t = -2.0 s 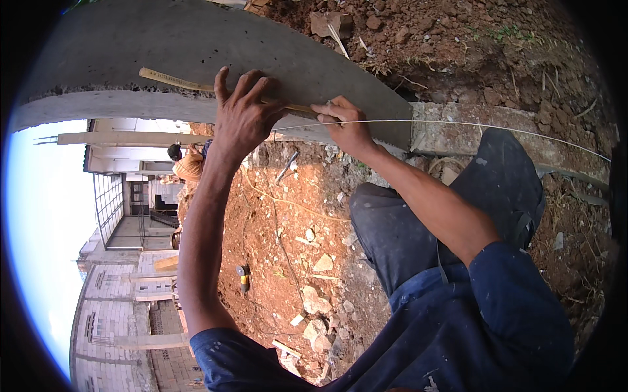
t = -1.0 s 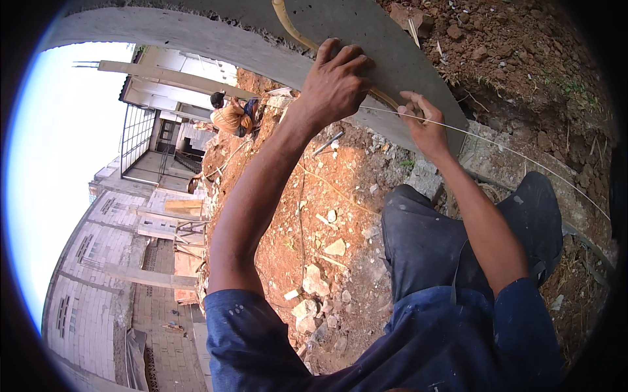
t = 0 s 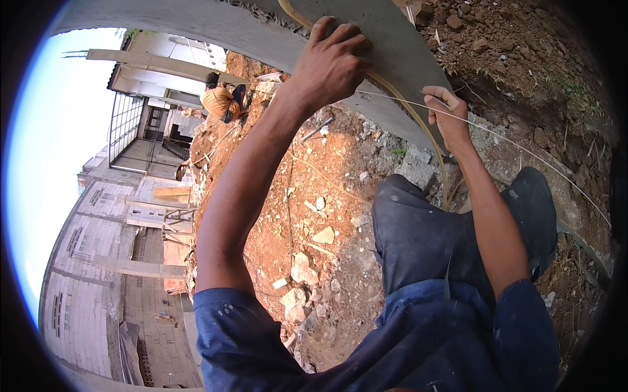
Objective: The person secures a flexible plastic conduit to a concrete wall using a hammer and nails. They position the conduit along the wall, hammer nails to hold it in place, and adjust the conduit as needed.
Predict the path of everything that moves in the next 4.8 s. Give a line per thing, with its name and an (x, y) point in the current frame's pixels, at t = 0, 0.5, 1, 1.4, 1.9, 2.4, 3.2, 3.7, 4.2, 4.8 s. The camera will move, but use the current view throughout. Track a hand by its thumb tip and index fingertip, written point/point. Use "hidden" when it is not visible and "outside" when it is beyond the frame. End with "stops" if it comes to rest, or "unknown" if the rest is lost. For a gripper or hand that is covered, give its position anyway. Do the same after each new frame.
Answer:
yellowish flexible plastic tube: (385, 84) (378, 79) (365, 75) (360, 78) (356, 81) (348, 84) stops
steel nail: hidden (422, 76) (387, 65) (380, 69) (380, 68) (380, 69) (376, 71) stops
left hand: (362, 66)/(366, 66) (357, 67)/(363, 64) (348, 70)/(358, 63) (342, 76)/(353, 65) (339, 75)/(344, 76) (335, 87)/(337, 83) (332, 91)/(334, 86) (335, 93)/(336, 84) (333, 95)/(334, 84) (341, 93)/(335, 84)
right hand: (425, 96)/(423, 89) (417, 76)/(407, 72) (381, 65)/(370, 62) (370, 67)/(364, 69) (367, 70)/(361, 74) stops

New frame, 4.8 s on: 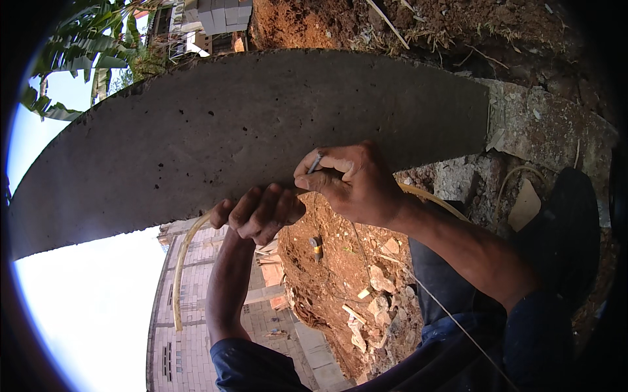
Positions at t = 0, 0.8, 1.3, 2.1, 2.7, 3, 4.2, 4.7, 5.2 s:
yellowish flexible plastic tube: (299, 191) (311, 185) (313, 183) (315, 183) (313, 184) (315, 182) (329, 170) (240, 251) (413, 234)
steel nail: (314, 165) (321, 161) (317, 153) (329, 148) (324, 162) (326, 159) (414, 315) hidden hidden
left hand: (300, 203)/(289, 198) (296, 199)/(293, 194) (294, 195)/(293, 193) (297, 195)/(294, 194) (295, 193)/(294, 192) (293, 192)/(294, 189) (293, 177)/(294, 176) (312, 187)/(310, 162) (323, 175)/(331, 156)
right hand: (300, 179)/(304, 180) (309, 174)/(311, 167) (304, 174)/(307, 167) (315, 156)/(317, 152) (315, 175)/(314, 168) (320, 164)/(320, 162) (395, 301)/(403, 298) (224, 257)/(199, 248) (242, 243)/(239, 232)

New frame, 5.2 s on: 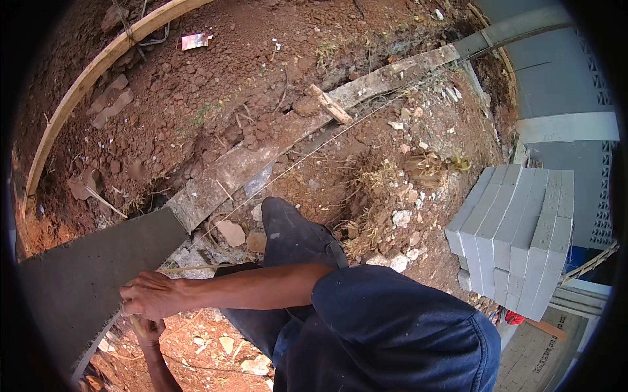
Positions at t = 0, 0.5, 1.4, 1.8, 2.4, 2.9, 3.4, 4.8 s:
yellowish flexible plastic tube: (186, 269) (157, 278) (204, 249) (241, 221) (269, 201) outside (490, 11) (543, 14)
left hand: (142, 303)/(136, 294) (154, 295)/(140, 263) (149, 113)/(161, 149) (233, 137)/(236, 154) (262, 158)/(259, 167) outside unknown
right hand: (142, 315)/(137, 311) (162, 275)/(159, 263) (412, 311)/(410, 313) (316, 231)/(318, 233) (262, 203)/(262, 196) (417, 272)/(414, 277) (578, 243)/(568, 245) (541, 261)/(533, 271)

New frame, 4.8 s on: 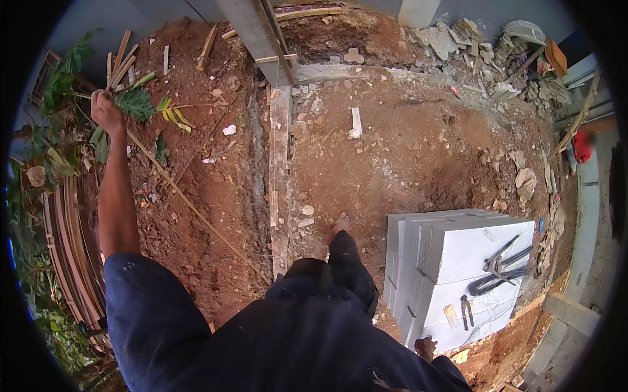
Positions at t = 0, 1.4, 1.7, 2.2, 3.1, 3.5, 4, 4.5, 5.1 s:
yellowish flexible plastic tube: (186, 201) hidden hidden outside (252, 27) (243, 19) (259, 56) (273, 64) (284, 107)
steel nail: hidden hidden hidden hidden hidden hidden (316, 50) (289, 32) (277, 37)
right hand: (417, 340)/(420, 341) (383, 85)/(382, 90) (393, 67)/(394, 72) (332, 33)/(334, 37) (281, 18)/(280, 18) (266, 24)/(265, 23) (311, 54)/(314, 55) (284, 36)/(283, 36) (272, 41)/(268, 39)

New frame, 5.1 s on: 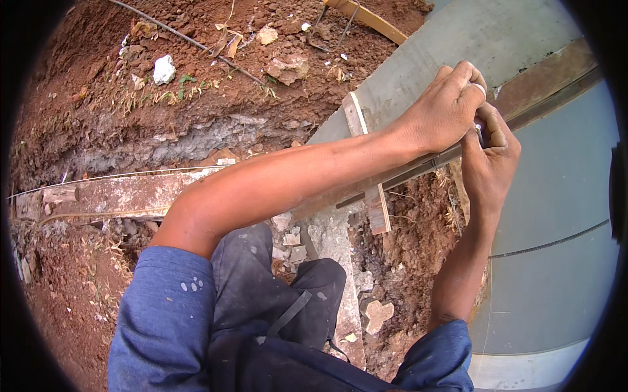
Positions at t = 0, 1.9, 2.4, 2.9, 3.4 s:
yellowish flexible plastic tube: (128, 214) hidden hidden (166, 213) (440, 119)

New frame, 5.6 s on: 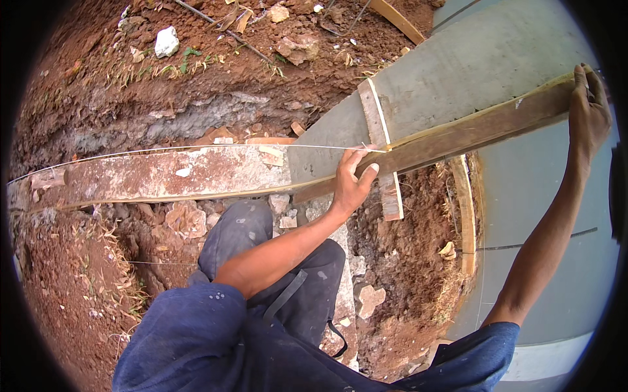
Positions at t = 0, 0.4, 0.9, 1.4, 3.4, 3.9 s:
yellowish flexible plastic tube: (432, 128) (441, 128) (439, 118) (447, 122) (443, 118) (449, 118)
left hand: (374, 167)/(370, 152) (387, 176)/(376, 152) (395, 181)/(395, 154) (411, 137)/(421, 132) (390, 138)/(415, 126) (405, 144)/(418, 129)

